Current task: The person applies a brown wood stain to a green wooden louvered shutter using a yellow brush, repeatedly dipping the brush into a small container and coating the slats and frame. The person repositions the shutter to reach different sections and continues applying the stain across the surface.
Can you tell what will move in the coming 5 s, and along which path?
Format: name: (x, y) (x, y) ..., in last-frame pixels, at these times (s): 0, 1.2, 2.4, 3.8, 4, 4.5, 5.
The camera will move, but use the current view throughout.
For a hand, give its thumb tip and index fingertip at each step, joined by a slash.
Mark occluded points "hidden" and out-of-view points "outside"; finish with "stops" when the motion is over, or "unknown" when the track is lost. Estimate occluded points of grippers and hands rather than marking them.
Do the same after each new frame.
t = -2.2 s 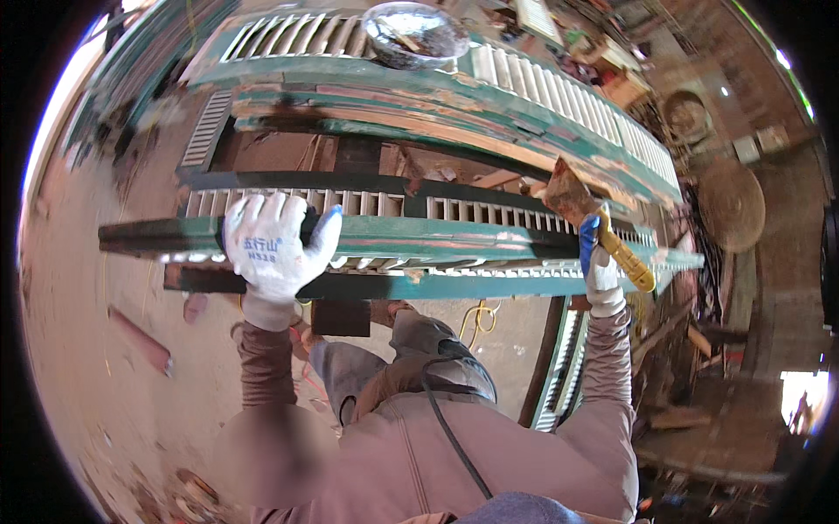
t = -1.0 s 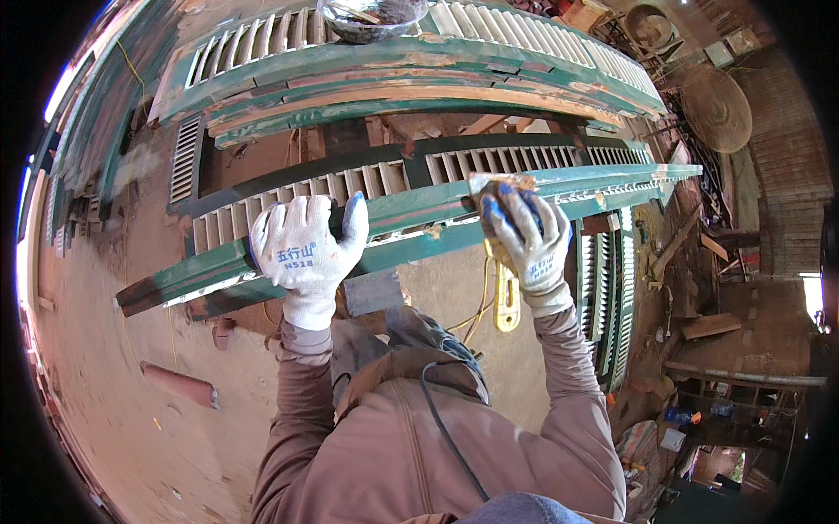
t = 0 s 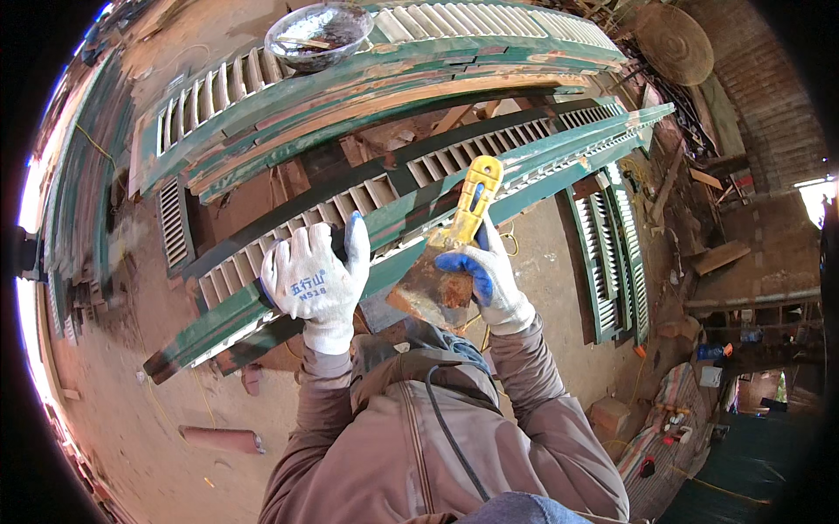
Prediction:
yellow-handled putty scraper: (454, 245) (435, 263) (514, 234) (490, 222) (476, 234) (507, 234) (459, 258)
green and brown louvered shutter: (419, 217) (415, 213) (426, 211) (425, 220) (426, 219) (417, 229) (384, 248)
left hand: (354, 215)/(329, 235) (345, 213)/(322, 228) (349, 216)/(327, 234) (354, 221)/(331, 241) (349, 224)/(329, 245) (353, 227)/(338, 253) (362, 223)/(343, 244)
right hand: (447, 246)/(457, 200) (431, 271)/(435, 203) (506, 239)/(509, 190) (495, 248)/(489, 188) (488, 255)/(471, 203) (499, 249)/(505, 194) (459, 275)/(449, 218)

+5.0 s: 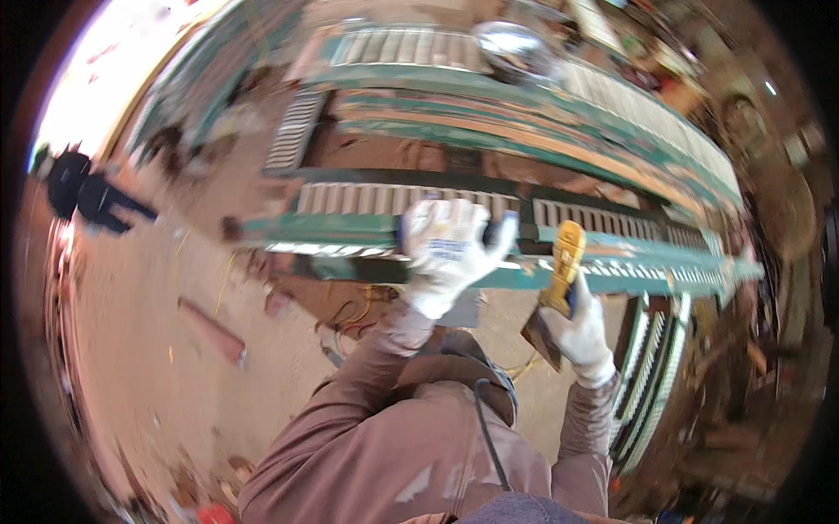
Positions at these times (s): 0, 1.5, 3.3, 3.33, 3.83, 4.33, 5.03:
yellow-handled putty scraper: (556, 295) (584, 183) (547, 71) (526, 80) (304, 241) (324, 243) (299, 267)
green and brown louvered shutter: (511, 249) (451, 229) (397, 213) (388, 217) (298, 221) (281, 223) (275, 233)
left hand: (506, 219)/(481, 226) (250, 223)/(226, 194) (240, 220)/(264, 200) (248, 214)/(267, 195) (263, 195)/(252, 177) (269, 196)/(244, 180) (243, 200)/(261, 190)
right hand: (548, 308)/(565, 259) (577, 185)/(575, 180) (530, 79)/(519, 62) (517, 93)/(505, 74) (308, 231)/(280, 215) (326, 238)/(308, 229) (303, 258)/(281, 242)

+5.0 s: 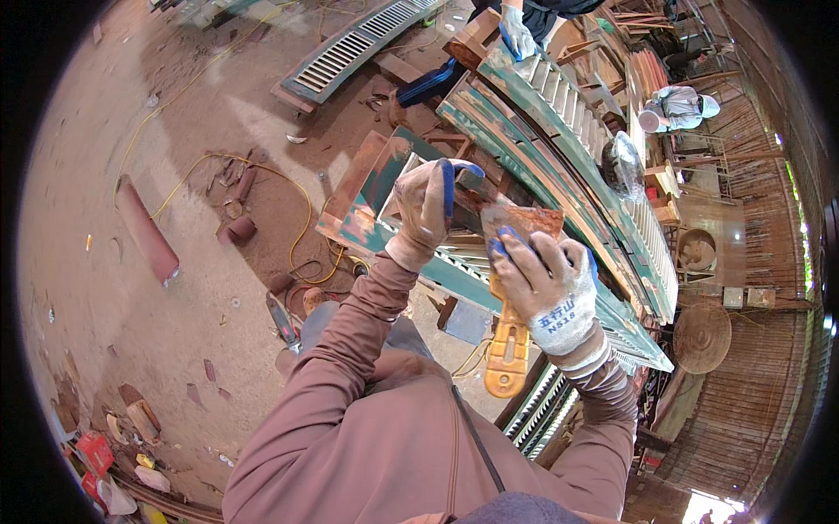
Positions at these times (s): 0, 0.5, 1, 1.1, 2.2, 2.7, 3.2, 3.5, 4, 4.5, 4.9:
yellow-handled putty scraper: (515, 295) (562, 323) (486, 265) (482, 251) (497, 262) (465, 274) (517, 297) (547, 361) (538, 419) (616, 395) (637, 392)
green and brown louvered shutter: (477, 236) (517, 250) (512, 239) (512, 228) (533, 248) (533, 257) (544, 284) (568, 310) (585, 315) (561, 291) (555, 283)
left hand: (452, 171)/(464, 168) (444, 170)/(466, 177) (456, 180)/(466, 167) (473, 195)/(460, 162) (436, 180)/(463, 178) (426, 187)/(455, 190) (427, 196)/(438, 177) (417, 197)/(403, 156) (404, 148)/(398, 112) (340, 88)/(359, 82) (363, 92)/(375, 85)
right hand: (512, 284)/(501, 259) (542, 305)/(558, 273) (526, 290)/(495, 213) (517, 278)/(485, 207) (526, 294)/(508, 218) (501, 299)/(477, 224) (527, 330)/(528, 263) (539, 376)/(545, 360) (538, 419)/(543, 414) (613, 391)/(623, 388) (636, 383)/(644, 383)

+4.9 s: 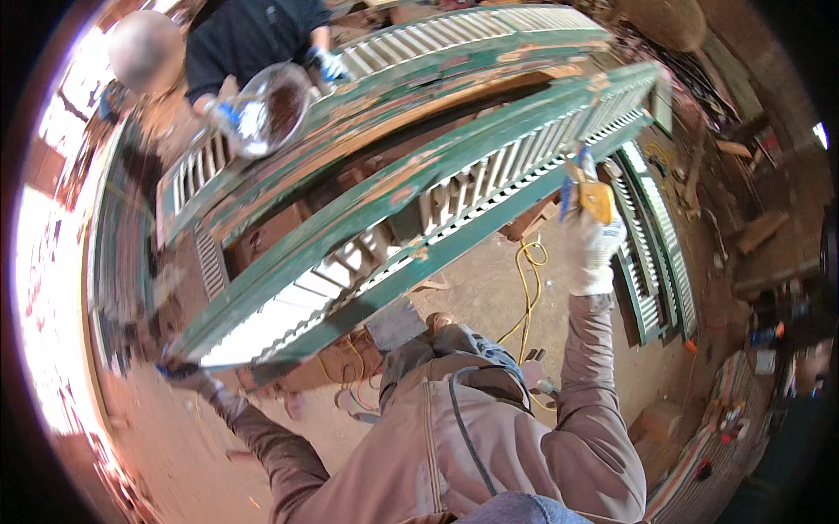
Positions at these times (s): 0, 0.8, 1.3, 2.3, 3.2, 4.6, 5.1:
yellow-handled putty scraper: (589, 191) (481, 111) (548, 124) (571, 162) (563, 160) (625, 151) (620, 154)
green and brown louvered shutter: (439, 190) (482, 164) (368, 244) (446, 239) (406, 218) (371, 278) (372, 261)
metal bowl of brown filler with stick: (271, 110) (271, 110) (271, 110) (324, 241) (147, 310) (169, 360) (173, 355)
left hand: (170, 351)/(171, 338) (175, 313)/(177, 305) (175, 386)/(185, 365) (301, 258)/(309, 264) (152, 374)/(163, 366) (193, 410)/(200, 395) (196, 412)/(203, 396)
right hand: (570, 185)/(582, 169) (465, 109)/(474, 91) (536, 114)/(545, 102) (567, 143)/(569, 130) (551, 138)/(546, 124) (598, 115)/(615, 102) (593, 121)/(610, 107)

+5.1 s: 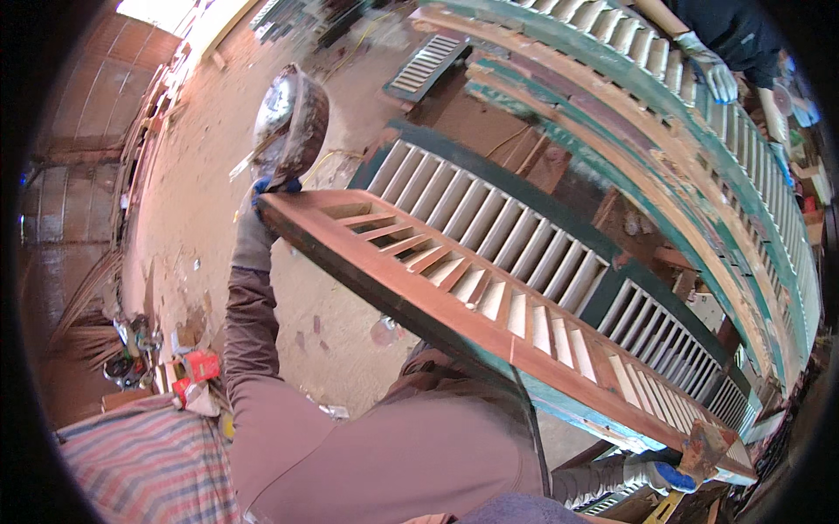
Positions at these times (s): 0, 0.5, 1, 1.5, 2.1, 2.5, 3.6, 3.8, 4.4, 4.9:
yellow-handled putty scraper: (687, 474) (685, 470) (687, 468) (682, 467) (687, 457) (697, 442) (747, 456) (755, 448) (756, 446) (682, 493)
green and brown louvered shutter: (551, 343) (563, 355) (573, 348) (585, 359) (597, 369) (673, 431) (721, 423) (733, 417) (739, 386) (666, 383)
metal bowl of brown filler with stick: (291, 127) (338, 123) (448, 120) (580, 167) (592, 176) stops
left hand: (258, 181)/(282, 175) (287, 152)/(301, 158) (390, 113)/(392, 126) (548, 161)/(545, 170) (566, 197)/(541, 174) (571, 414)/(634, 363) (630, 408)/(662, 374) (642, 401)/(672, 367) (666, 371)/(692, 337) (602, 406)/(631, 391)
right hand: (716, 444)/(728, 453) (705, 447)/(719, 448) (697, 463)/(708, 458) (687, 473)/(697, 463) (686, 461)/(698, 450) (699, 432)/(717, 419) (750, 451)/(757, 434) (757, 443)/(766, 428) (760, 445)/(762, 419) (690, 497)/(702, 476)

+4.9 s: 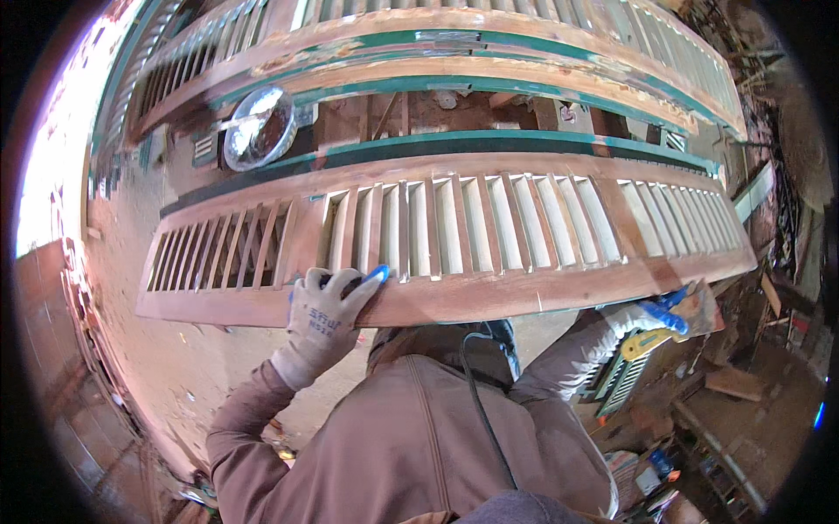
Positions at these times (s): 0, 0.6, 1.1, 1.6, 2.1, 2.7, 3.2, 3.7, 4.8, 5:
yellow-handled putty scraper: (669, 329) (632, 321) (673, 242) (610, 142) (581, 138) (593, 117) (588, 105) (600, 111) (374, 259) (271, 208)
green and brown louvered shutter: (478, 229) (434, 239) (408, 240) (383, 241) (378, 247) (381, 231) (376, 226) (408, 214) (228, 306) (228, 306)
metal bowl of brown filler with stick: (260, 128) (260, 128) (260, 128) (260, 128) (260, 128) (260, 128) (260, 128) (260, 128) (279, 142) (264, 202)
left hand: (356, 310)/(375, 275) (386, 308)/(401, 285) (390, 300)/(403, 276) (327, 299)/(340, 291) (340, 299)/(357, 286) (345, 293)/(362, 279) (339, 285)/(369, 276) (362, 302)/(357, 304) (243, 174)/(237, 157) (255, 254)/(245, 223)
right hand: (681, 330)/(684, 293) (645, 302)/(643, 290) (661, 231)/(667, 230) (599, 143)/(599, 130) (571, 142)/(566, 121) (580, 119)/(589, 136) (574, 109)/(576, 115) (584, 113)/(584, 100) (352, 275)/(352, 259) (261, 223)/(261, 206)

